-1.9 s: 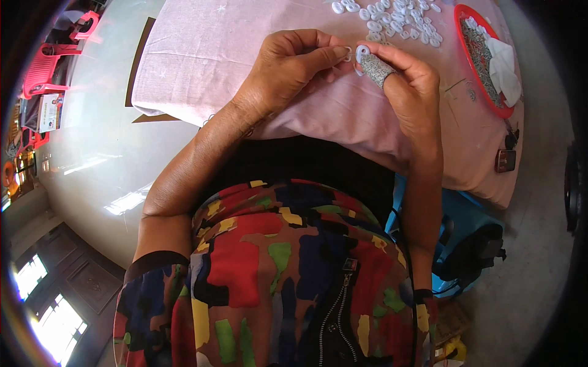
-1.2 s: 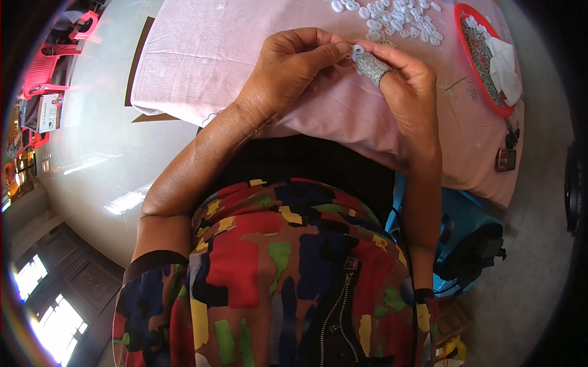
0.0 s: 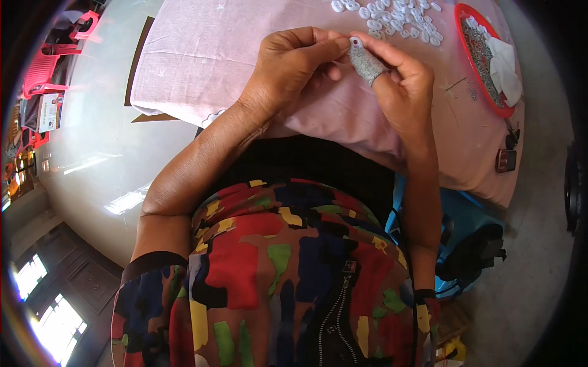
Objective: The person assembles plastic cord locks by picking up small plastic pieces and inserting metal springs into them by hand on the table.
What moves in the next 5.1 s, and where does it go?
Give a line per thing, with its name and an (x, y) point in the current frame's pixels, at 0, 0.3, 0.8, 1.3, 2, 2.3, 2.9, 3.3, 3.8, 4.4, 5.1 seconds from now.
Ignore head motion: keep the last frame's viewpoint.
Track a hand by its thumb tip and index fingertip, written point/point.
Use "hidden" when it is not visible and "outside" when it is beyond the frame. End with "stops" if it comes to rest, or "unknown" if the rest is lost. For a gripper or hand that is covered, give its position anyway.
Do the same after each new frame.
white oval cord lock body: (356, 43) (359, 51) (357, 55) (355, 62) (356, 67) (333, 49) (297, 24) (274, 11) stops
left hand: (342, 45)/(346, 48) (345, 44)/(353, 52) (348, 44)/(353, 57) (349, 51)/(352, 61) (344, 55)/(346, 63) (274, 20)/(273, 14) (283, 18)/(283, 8) (350, 67)/(351, 55) (357, 59)/(365, 53) (360, 64)/(369, 57) (356, 72)/(363, 66)
right hand: (360, 59)/(355, 35) (355, 66)/(359, 38) (357, 71)/(357, 43) (352, 70)/(359, 56) (363, 75)/(359, 59) (418, 88)/(407, 71) (405, 81)/(399, 70) (401, 80)/(390, 62) (394, 78)/(383, 58) (385, 77)/(383, 58) (373, 76)/(375, 64)

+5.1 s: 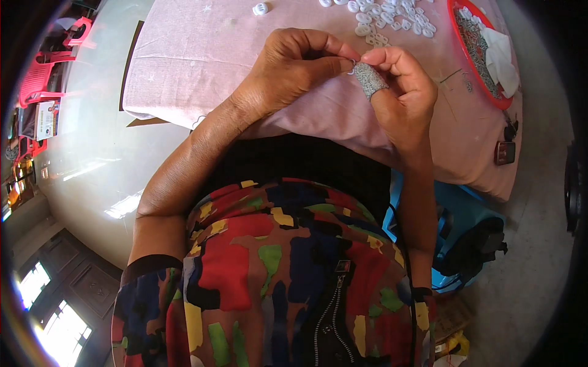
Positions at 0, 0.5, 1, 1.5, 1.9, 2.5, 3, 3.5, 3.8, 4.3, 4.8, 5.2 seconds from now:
small white plastic plunger: (351, 67) (349, 57) (349, 62) (338, 46) (338, 42) (339, 43) (340, 47) (343, 47) (343, 46) (344, 46) hidden hidden
white oval cord lock body: (363, 30) (363, 30) (363, 30) (364, 29) (366, 29) (361, 43) (357, 47) (353, 46) (352, 45) (349, 45) (346, 44) (351, 37)
thin metal spring: (357, 61) (356, 54) (354, 58) (345, 45) (347, 40) (347, 41) (346, 46) hidden hidden hidden hidden hidden
left hand: (346, 66)/(353, 60) (344, 56)/(352, 50) (345, 60)/(354, 53) (331, 44)/(340, 40) (331, 40)/(339, 36) (331, 39)/(338, 34) (334, 45)/(340, 38) (336, 46)/(342, 40) (334, 43)/(343, 35) (337, 44)/(342, 37) (335, 44)/(340, 38) (336, 33)/(345, 32)
right hand: (364, 70)/(365, 57) (368, 67)/(366, 53) (361, 67)/(361, 59) (387, 37)/(370, 17) (376, 36)/(365, 21) (376, 50)/(360, 33) (369, 51)/(356, 36) (368, 52)/(353, 36) (366, 50)/(353, 34) (368, 53)/(351, 36) (366, 55)/(347, 36) (371, 49)/(352, 27)

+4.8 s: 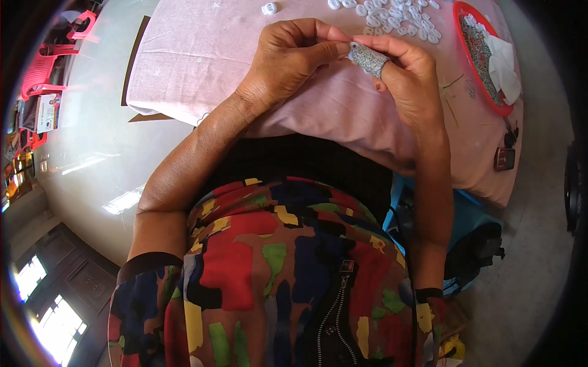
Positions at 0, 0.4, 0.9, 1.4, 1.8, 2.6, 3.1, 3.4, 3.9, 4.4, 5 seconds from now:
white oval cord lock body: (354, 48) (359, 40) (355, 48) (355, 41) (362, 46) (362, 53) (360, 57) (361, 56) (296, 13) outside outside
small white plastic plunger: hidden hidden hidden hidden hidden hidden hidden hidden (367, 68) (367, 68) (363, 55)
left hand: (343, 47)/(348, 42) (345, 36)/(353, 36) (346, 43)/(350, 44) (349, 36)/(353, 42) (354, 36)/(355, 45) (358, 43)/(354, 50) (353, 46)/(352, 51) (354, 48)/(353, 52) outside (346, 53)/(352, 40) (352, 60)/(352, 56)
right hand: (372, 58)/(355, 39) (378, 53)/(360, 31) (373, 54)/(357, 35) (364, 51)/(356, 30) (355, 58)/(356, 29) (356, 60)/(355, 36) (357, 59)/(353, 41) (357, 59)/(352, 41) (421, 77)/(419, 62) (413, 89)/(408, 74) (410, 93)/(403, 78)

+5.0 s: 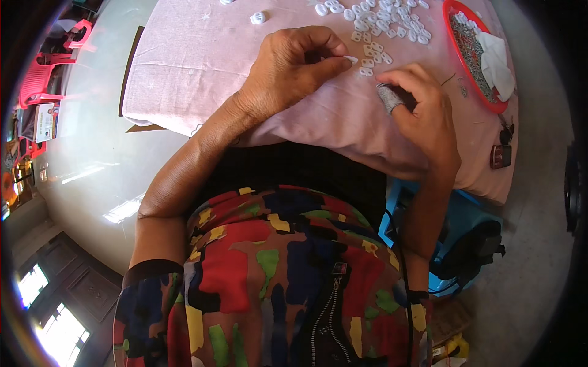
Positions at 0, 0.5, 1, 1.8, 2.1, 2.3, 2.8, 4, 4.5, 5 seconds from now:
small white plastic plunger: (351, 60) hidden hidden (339, 59) (338, 56) (339, 56) (339, 57) (340, 62) stops
left hand: (340, 65)/(341, 61) (335, 64)/(331, 57) (336, 66)/(335, 57) (336, 60)/(336, 55) (336, 55)/(338, 53) (337, 53)/(339, 54) (333, 63)/(342, 51) (337, 65)/(345, 55) stops
right hand: (400, 95)/(393, 80) (401, 92)/(394, 73) (412, 95)/(399, 69) (398, 96)/(396, 85) (406, 93)/(402, 79) (407, 98)/(401, 84) (407, 89)/(400, 70) (415, 94)/(406, 75) (398, 80)/(390, 60) (368, 80)/(358, 64)

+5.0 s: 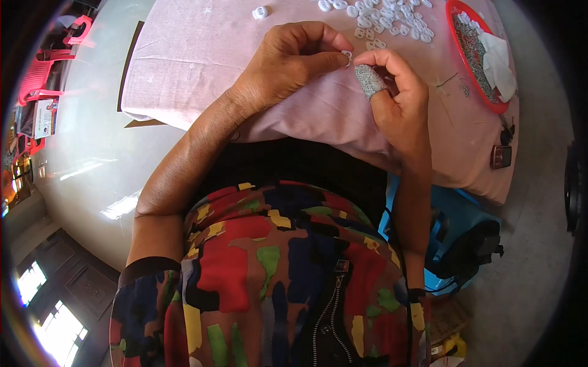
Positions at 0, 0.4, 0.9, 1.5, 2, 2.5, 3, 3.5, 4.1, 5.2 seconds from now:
small white plastic plunger: (346, 58) (348, 61) (346, 64) (344, 60) (343, 60) (341, 62) (333, 41) (331, 40) stops
thin metal spring: (353, 62) (353, 63) (351, 62) (349, 56) (349, 59) (345, 52) (342, 45) (340, 43) (337, 37) hidden
left hand: (342, 60)/(349, 52) (341, 62)/(351, 56) (340, 64)/(348, 59) (338, 61)/(346, 53) (338, 60)/(345, 55) (338, 64)/(346, 59) (330, 43)/(337, 37) (330, 40)/(334, 36) (327, 35)/(332, 31) (325, 35)/(334, 29)
right hand: (370, 76)/(361, 60) (364, 73)/(363, 60) (359, 73)/(360, 60) (358, 68)/(358, 52) (359, 71)/(359, 62) (356, 75)/(355, 63) (400, 62)/(392, 46) (387, 29)/(370, 8) (356, 33)/(341, 12) (359, 47)/(341, 29)

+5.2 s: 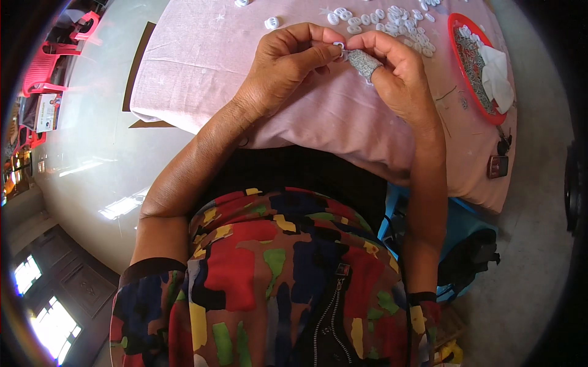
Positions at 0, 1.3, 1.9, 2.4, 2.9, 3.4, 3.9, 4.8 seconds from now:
white oval cord lock body: (347, 53) (359, 44) (361, 47) (351, 52) (347, 48) (352, 41) (346, 44) (345, 53)
right hand: (364, 61)/(348, 43) (369, 52)/(360, 38) (366, 53)/(360, 43) (355, 60)/(350, 46) (357, 57)/(345, 36) (360, 50)/(353, 34) (363, 52)/(348, 38) (372, 68)/(346, 44)

